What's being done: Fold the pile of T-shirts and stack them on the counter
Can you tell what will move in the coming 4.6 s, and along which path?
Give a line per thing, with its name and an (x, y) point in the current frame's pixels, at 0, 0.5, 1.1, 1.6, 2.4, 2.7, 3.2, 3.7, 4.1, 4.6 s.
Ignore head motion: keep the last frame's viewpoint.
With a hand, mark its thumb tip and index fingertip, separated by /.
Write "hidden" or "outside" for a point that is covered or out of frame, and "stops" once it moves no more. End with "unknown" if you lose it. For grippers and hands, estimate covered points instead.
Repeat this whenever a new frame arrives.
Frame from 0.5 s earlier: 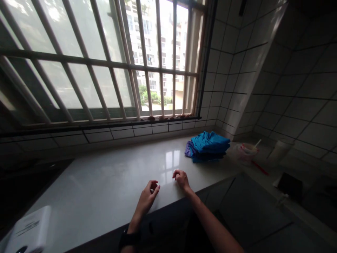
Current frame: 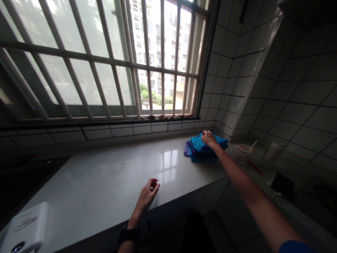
blue T-shirt with white print: (206, 143) (206, 135) (154, 173) (156, 174) (166, 167) (163, 167) (159, 161) (168, 171) (171, 180) (173, 188)
left hand: (160, 184)/(158, 183) (160, 184)/(158, 183) (157, 181)/(153, 175) (157, 187)/(154, 180) (153, 181)/(142, 171) (153, 181)/(145, 171) (155, 182)/(142, 170) (156, 183)/(157, 178) (150, 181)/(146, 171) (153, 184)/(147, 173)
right hand: (203, 136)/(202, 135) (200, 122)/(203, 125) (155, 118)/(160, 123) (160, 189)/(158, 184) unknown

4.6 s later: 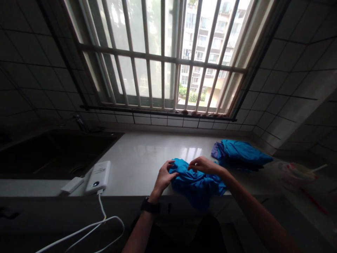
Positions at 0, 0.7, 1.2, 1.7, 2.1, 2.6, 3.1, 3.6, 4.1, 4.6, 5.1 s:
blue T-shirt with white print: (197, 182) (180, 184) (177, 176) (174, 179) stops
left hand: (179, 172)/(175, 161) (148, 132)/(140, 129) (150, 155)/(149, 148) (166, 165)/(165, 158) (166, 165)/(164, 157) (166, 164)/(164, 157) (166, 164)/(164, 157) (166, 164)/(164, 157) (166, 165)/(164, 158) (139, 160)/(140, 154) (133, 156)/(133, 150)
right hand: (189, 167)/(188, 169) (212, 135)/(210, 140) (209, 148)/(210, 141) (200, 164)/(198, 159) (213, 167)/(209, 167) (222, 168)/(226, 173) (228, 174)/(231, 180) (227, 174)/(230, 178) (186, 165)/(187, 158) stops

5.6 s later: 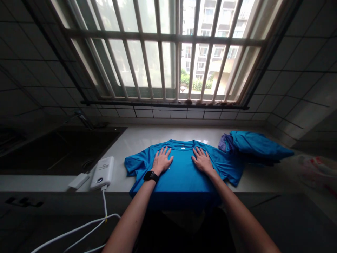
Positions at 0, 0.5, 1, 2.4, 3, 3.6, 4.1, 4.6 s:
right hand: (192, 157)/(193, 149) (196, 158)/(195, 150) (197, 158)/(195, 151) (205, 156)/(202, 153) (189, 157)/(188, 158) (187, 162)/(189, 159) (187, 159)/(184, 156) (187, 157)/(193, 148)

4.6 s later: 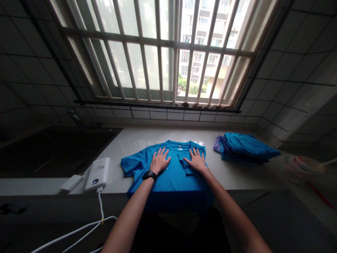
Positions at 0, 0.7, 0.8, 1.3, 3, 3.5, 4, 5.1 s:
blue T-shirt with white print: (174, 174) (173, 176) (173, 175) (173, 175) (172, 176) (173, 177) (182, 177) (180, 173)
left hand: (169, 157)/(168, 150) (169, 157)/(169, 150) (169, 157)/(169, 150) (172, 160)/(174, 156) (129, 167)/(125, 164) (136, 153)/(131, 149) (178, 165)/(180, 161) (167, 151)/(165, 152)
right hand: (183, 158)/(190, 149) (184, 165)/(183, 157) (184, 166)/(183, 158) (186, 163)/(183, 158) (187, 162)/(183, 159) (187, 162)/(183, 159) (189, 162)/(184, 159) (197, 149)/(198, 148)

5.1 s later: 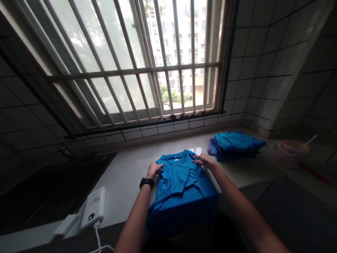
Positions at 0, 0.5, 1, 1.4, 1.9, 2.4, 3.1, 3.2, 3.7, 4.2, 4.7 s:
blue T-shirt with white print: (180, 186) (176, 173) (179, 184) (179, 187) (179, 186) (177, 181) (178, 173) (179, 175) (177, 181) (174, 171) (172, 182)
left hand: (164, 165)/(162, 167) (160, 132)/(158, 131) (156, 198)/(155, 199) (140, 206)/(148, 202) (166, 184)/(166, 176) (176, 185)/(170, 183) (175, 186)/(169, 179) (175, 192)/(170, 184) (154, 219)/(167, 205) (163, 171)/(163, 162) (178, 200)/(172, 191)
right hand: (192, 157)/(193, 155) (179, 132)/(182, 131) (210, 187)/(210, 185) (222, 193)/(212, 191) (197, 186)/(198, 177) (187, 161)/(184, 157) (188, 171)/(185, 166) (191, 175)/(189, 170) (210, 203)/(197, 200) (191, 165)/(186, 156) (191, 174)/(184, 171)

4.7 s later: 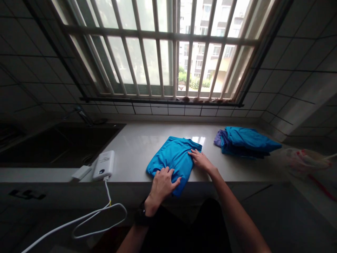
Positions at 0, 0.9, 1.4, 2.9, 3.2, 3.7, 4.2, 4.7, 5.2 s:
blue T-shirt with white print: (174, 161) (181, 154) (179, 155) (144, 137) stops
left hand: (177, 177)/(172, 169) (173, 151)/(174, 142) (178, 155)/(166, 148) (155, 139)/(151, 135) (160, 141)/(158, 139) (173, 166)/(172, 168) stops
right hand: (192, 159)/(186, 155) (194, 153)/(193, 148) (195, 154)/(192, 153) (195, 155)/(192, 154) (195, 155)/(192, 154) (197, 157)/(193, 154) (239, 135)/(234, 133) (244, 134)/(241, 134) (244, 133)/(240, 133)

